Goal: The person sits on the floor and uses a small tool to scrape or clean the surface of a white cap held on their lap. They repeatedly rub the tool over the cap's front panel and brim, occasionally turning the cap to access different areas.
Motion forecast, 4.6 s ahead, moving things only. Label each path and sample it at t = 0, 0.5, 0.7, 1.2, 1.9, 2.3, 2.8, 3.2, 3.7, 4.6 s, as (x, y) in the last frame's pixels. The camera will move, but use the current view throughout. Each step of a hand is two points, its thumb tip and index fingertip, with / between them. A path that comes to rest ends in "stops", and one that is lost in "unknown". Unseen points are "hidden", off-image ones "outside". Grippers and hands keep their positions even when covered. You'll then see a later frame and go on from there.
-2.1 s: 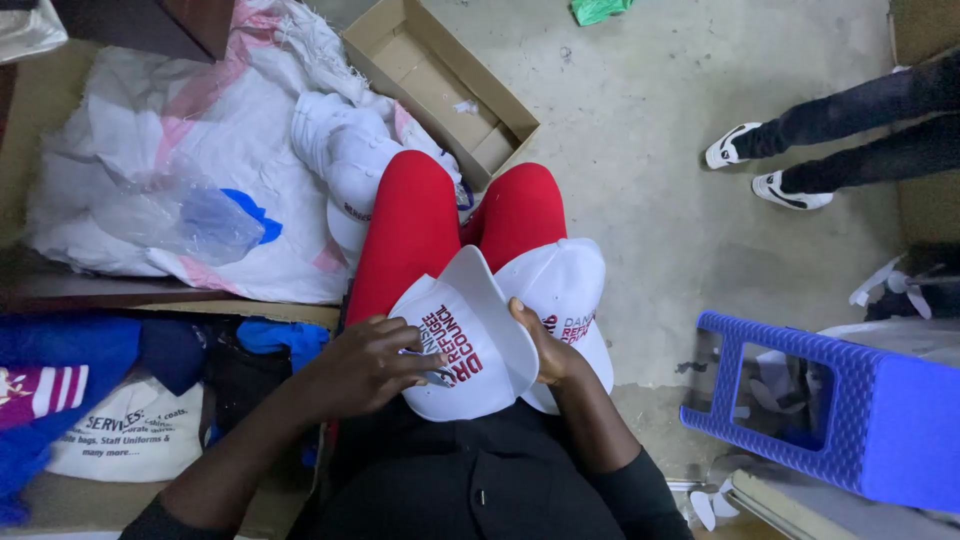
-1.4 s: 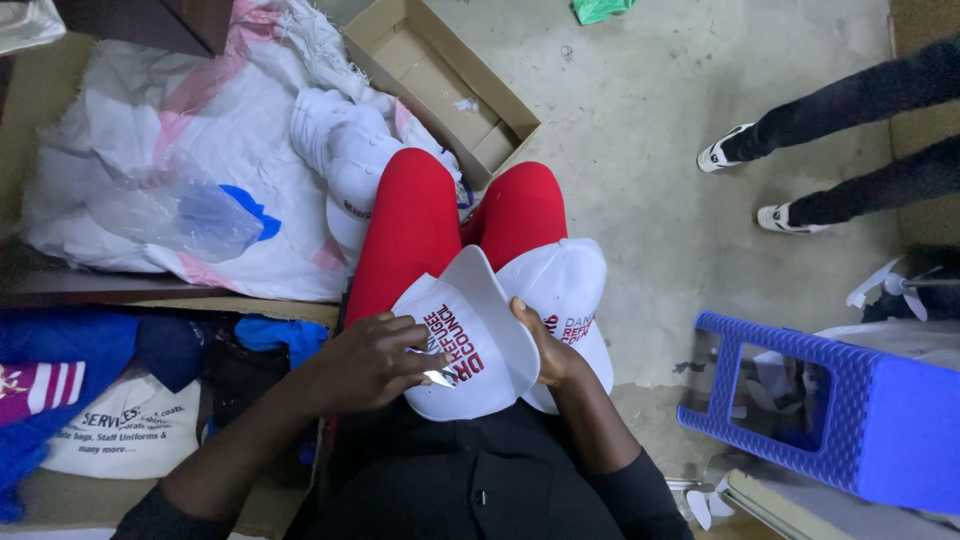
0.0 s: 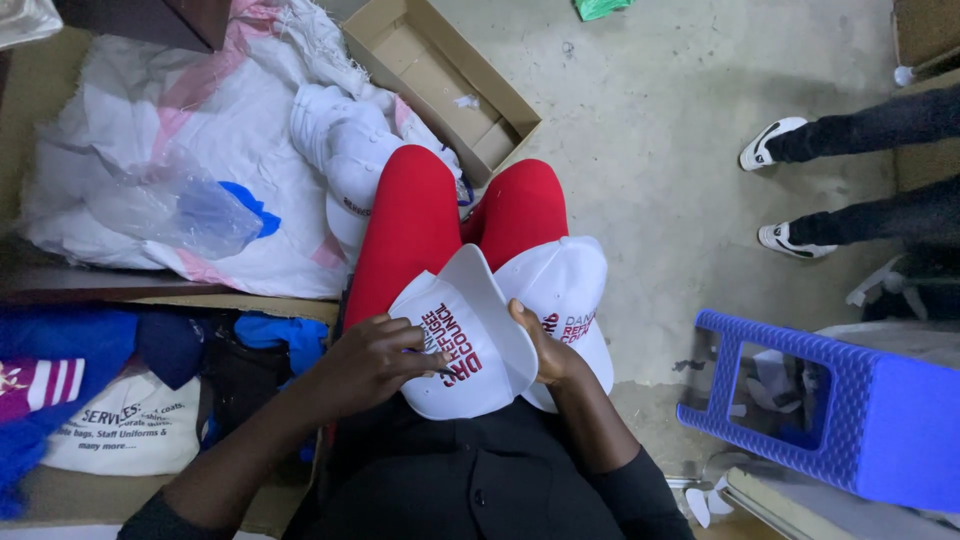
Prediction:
white cap with red and grey logo: (462, 337) (463, 339) (459, 339) (460, 339) (460, 343) (461, 343) (461, 343) (461, 342) (462, 342) (442, 358)
small purple thread snips: (430, 368) (433, 368) (437, 367) (435, 366) (439, 361) (440, 362) (441, 362) (440, 359) (443, 362) (406, 271)
left hand: (429, 375)/(437, 370) (430, 372)/(438, 366) (431, 373)/(443, 359) (430, 374)/(439, 361) (430, 365)/(434, 362) (430, 363)/(437, 363) (430, 365)/(441, 364) (429, 364)/(442, 362) (431, 364)/(448, 361) (448, 308)/(451, 263)
right hand: (528, 296)/(471, 333) (529, 293)/(468, 331) (525, 302)/(470, 339) (527, 303)/(475, 338) (516, 296)/(471, 336) (518, 300)/(478, 338) (513, 295)/(470, 336) (517, 298)/(475, 337) (517, 296)/(474, 337) (517, 320)/(475, 346)

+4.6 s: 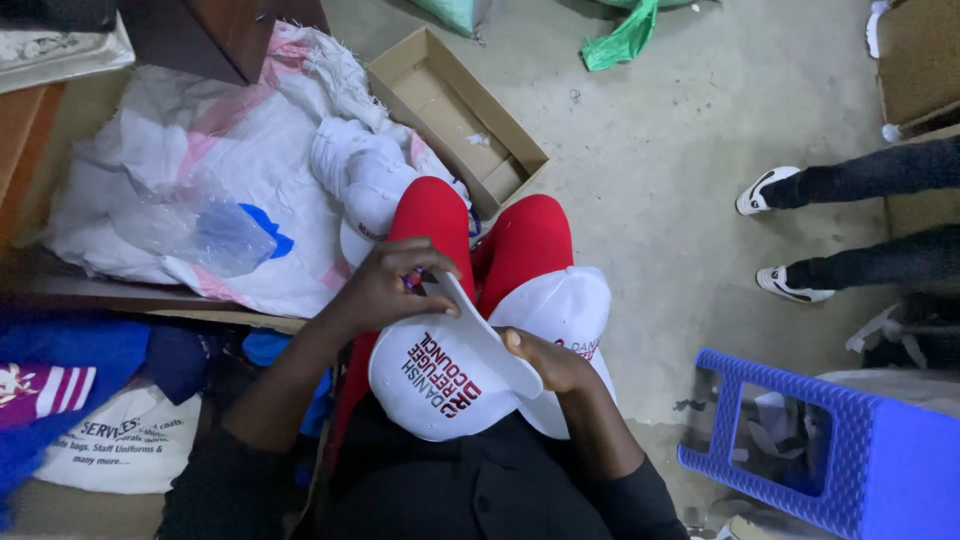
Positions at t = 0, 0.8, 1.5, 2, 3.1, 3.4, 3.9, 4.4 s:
white cap with red and grey logo: (449, 366) (445, 303) (449, 327) stops
small purple thread snips: (415, 280) (308, 359) (454, 363) stops
left hand: (455, 317)/(459, 273) (361, 339)/(356, 334) (459, 379)/(458, 325) (451, 380)/(458, 335) (453, 375)/(460, 342) stops
right hand: (523, 330)/(480, 356) (517, 329)/(486, 311) (488, 342)/(478, 326) (489, 343)/(479, 322) (478, 344)/(476, 327) stops

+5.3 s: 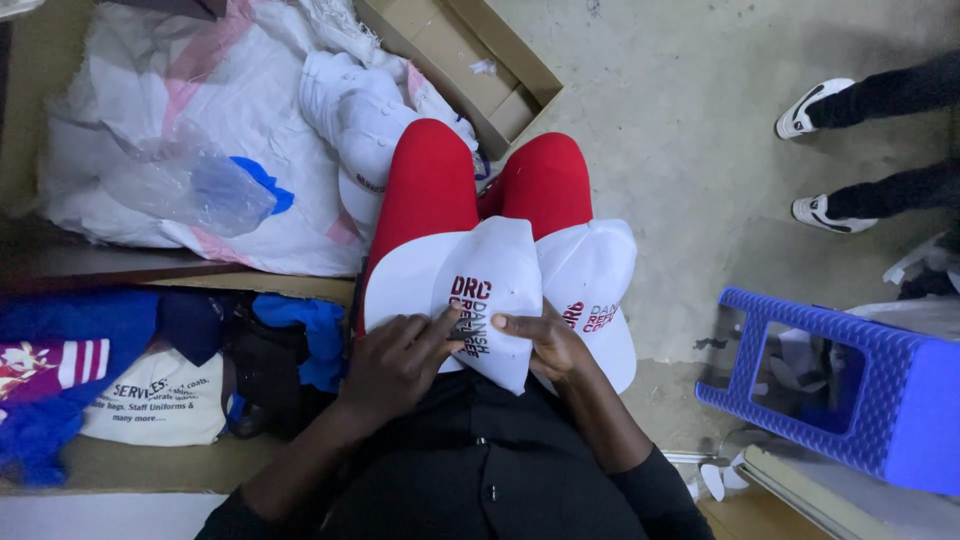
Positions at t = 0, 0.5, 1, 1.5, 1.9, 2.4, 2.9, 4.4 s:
right hand: (493, 324)/(487, 295) (493, 334)/(487, 299) (507, 326)/(499, 291) (513, 325)/(499, 293) (515, 324)/(498, 293) (515, 324)/(498, 295) (515, 318)/(496, 290) (513, 315)/(495, 302)

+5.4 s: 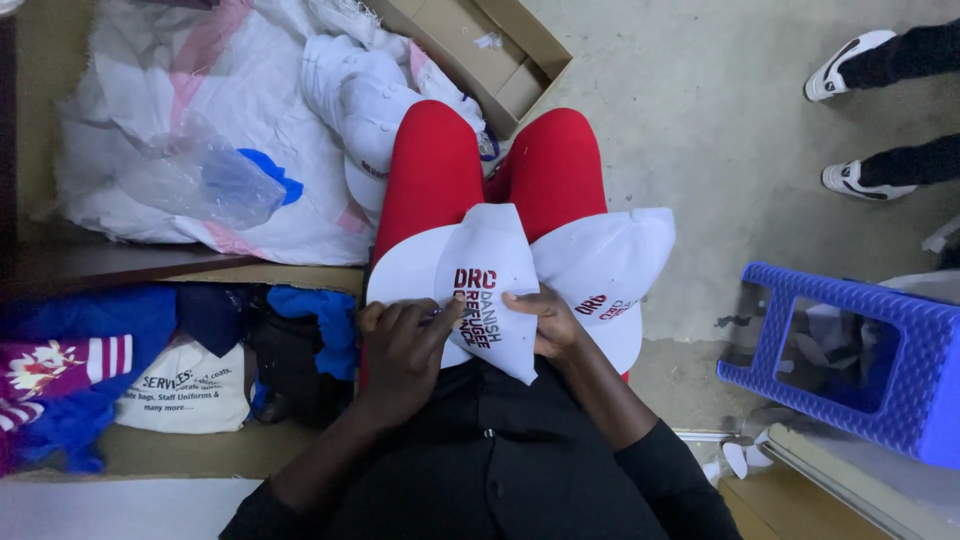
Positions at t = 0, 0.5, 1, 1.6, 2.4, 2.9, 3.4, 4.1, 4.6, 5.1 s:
small purple thread snips: (454, 321) (465, 330) (467, 330) (465, 327) (460, 330) (475, 336) (474, 331) (463, 330) (464, 332) (471, 333)
left hand: (451, 320)/(464, 299) (472, 338)/(470, 307) (475, 339)/(471, 308) (473, 335)/(471, 304) (463, 328)/(468, 305) (473, 345)/(476, 316) stops

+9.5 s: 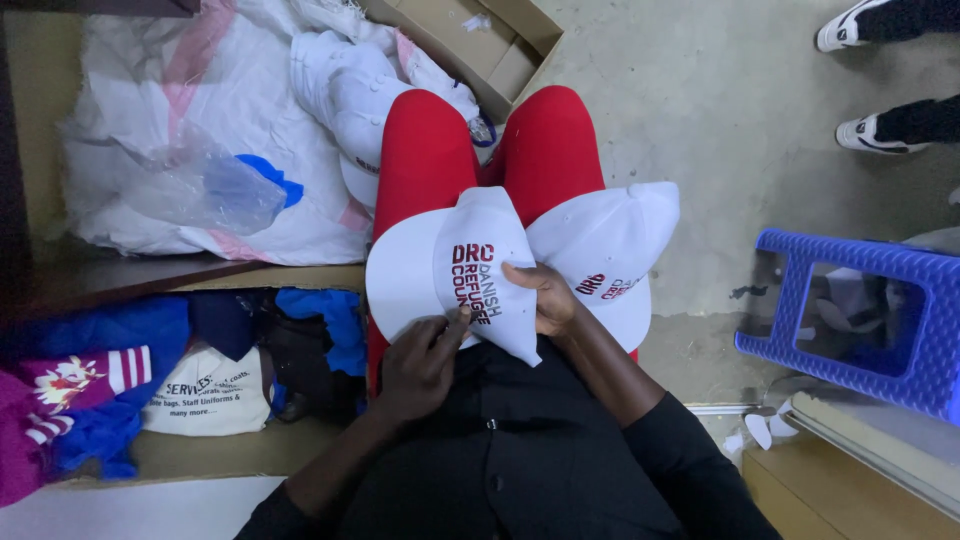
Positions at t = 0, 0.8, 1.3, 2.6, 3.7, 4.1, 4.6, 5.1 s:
small purple thread snips: (463, 328) (467, 327) (467, 329) (477, 335) (476, 322) (463, 335) (475, 412) hidden
left hand: (459, 337)/(471, 310) (468, 335)/(470, 310) (467, 339)/(472, 313) (480, 346)/(478, 317) (474, 337)/(476, 313) (470, 343)/(461, 309) (490, 416)/(519, 411) (393, 284)/(384, 234)
right hand: (516, 271)/(487, 264) (517, 272)/(488, 265) (517, 271)/(488, 264) (517, 268)/(490, 265) (516, 269)/(489, 261) (524, 281)/(495, 271) (524, 308)/(491, 274) (529, 301)/(508, 267)

